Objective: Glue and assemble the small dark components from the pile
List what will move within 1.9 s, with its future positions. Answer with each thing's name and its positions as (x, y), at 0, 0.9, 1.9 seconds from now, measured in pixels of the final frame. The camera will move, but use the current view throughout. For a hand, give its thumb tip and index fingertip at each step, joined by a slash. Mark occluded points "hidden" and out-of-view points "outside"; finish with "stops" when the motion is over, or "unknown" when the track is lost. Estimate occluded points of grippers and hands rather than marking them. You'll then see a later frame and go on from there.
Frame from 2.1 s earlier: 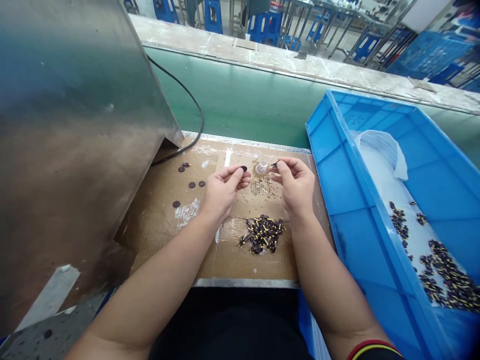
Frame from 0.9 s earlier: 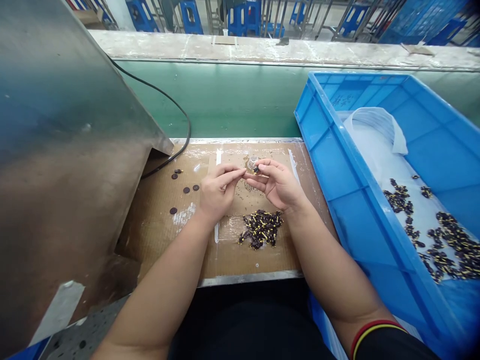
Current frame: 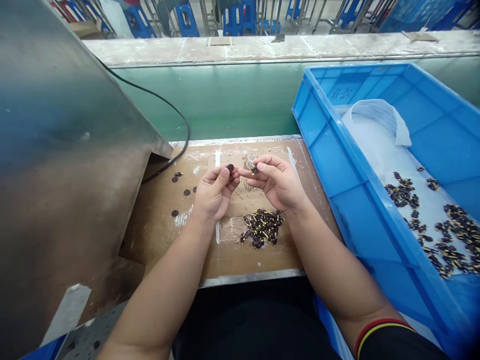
small black and yellow component: (254, 170) (241, 170) (234, 172)
right hand: (257, 164)/(257, 165) (246, 172)/(244, 167) (240, 179)/(236, 171)

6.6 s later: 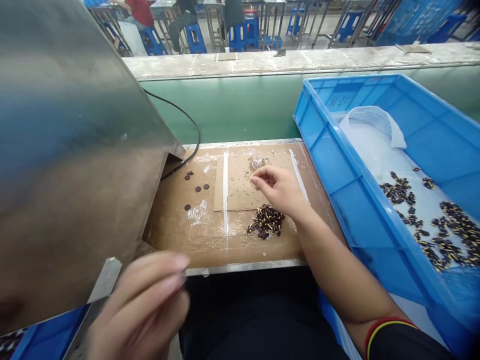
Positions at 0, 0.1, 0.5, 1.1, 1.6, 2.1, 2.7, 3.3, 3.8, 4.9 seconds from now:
small black and yellow component: hidden hidden (271, 149) (266, 148) (266, 151) (267, 149) (259, 155) (259, 156) (266, 153) (246, 169)
right hand: (252, 180)/(252, 179) (260, 161)/(258, 158) (273, 147)/(273, 145) (267, 151)/(267, 145) (268, 152)/(268, 151) (270, 150)/(268, 147) (263, 152)/(258, 152) (261, 154)/(257, 154) (269, 152)/(268, 151) (247, 167)/(248, 168)

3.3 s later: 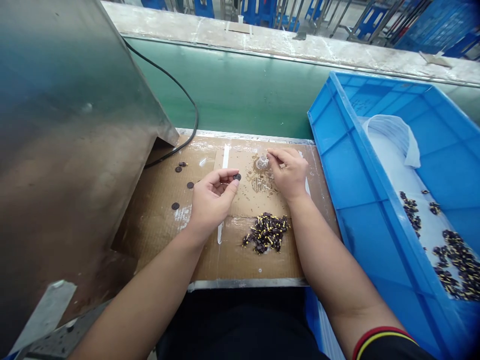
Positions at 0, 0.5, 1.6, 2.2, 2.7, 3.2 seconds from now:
dark round disc: (237, 177) (236, 177) (237, 177) (227, 173) (229, 174) (234, 176)
small black and yellow component: (267, 157) (279, 155) (254, 174) (237, 178) stops
left hand: (240, 183)/(238, 173) (239, 182)/(238, 172) (238, 183)/(237, 177) (226, 173)/(226, 171) (228, 176)/(228, 173) (235, 181)/(233, 175)
right hand: (271, 155)/(265, 153) (283, 155)/(280, 153) (257, 173)/(256, 172) (241, 187)/(238, 176) stops

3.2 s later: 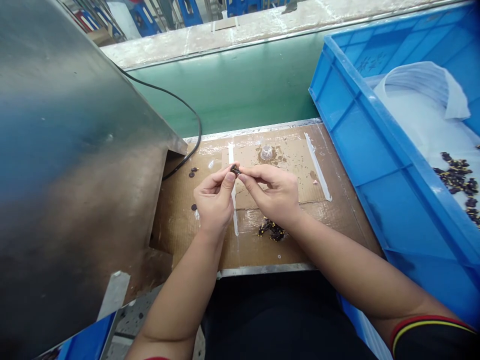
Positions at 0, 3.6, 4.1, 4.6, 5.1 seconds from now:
right hand: (243, 179)/(236, 173) (373, 305)/(376, 314) (306, 206)/(303, 208) (279, 214)/(272, 208) (284, 162)/(279, 160)

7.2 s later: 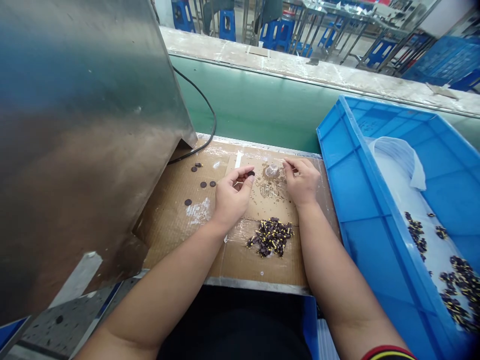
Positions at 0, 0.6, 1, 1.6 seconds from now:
dark round disc: (251, 174) (257, 179) (264, 181) (256, 177)
small black and yellow component: (283, 163) (273, 183) (277, 184) (268, 180)
left hand: (254, 178)/(254, 169) (263, 183)/(258, 178) (266, 187)/(266, 179) (257, 178)/(255, 176)
right hand: (287, 163)/(283, 161) (278, 181)/(276, 181) (283, 181)/(281, 181) (271, 187)/(270, 179)

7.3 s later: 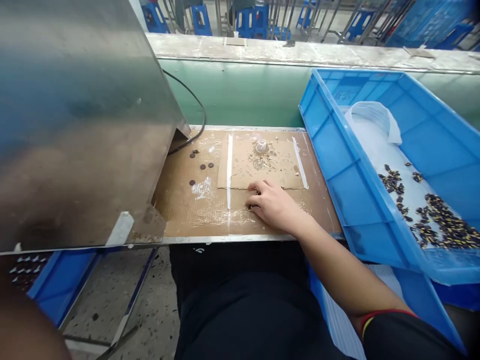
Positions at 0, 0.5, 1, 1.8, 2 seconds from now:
right hand: (252, 206)/(249, 209) (268, 139)/(263, 137) (272, 134)/(270, 133) (266, 136)/(264, 135) (266, 136)/(263, 136)

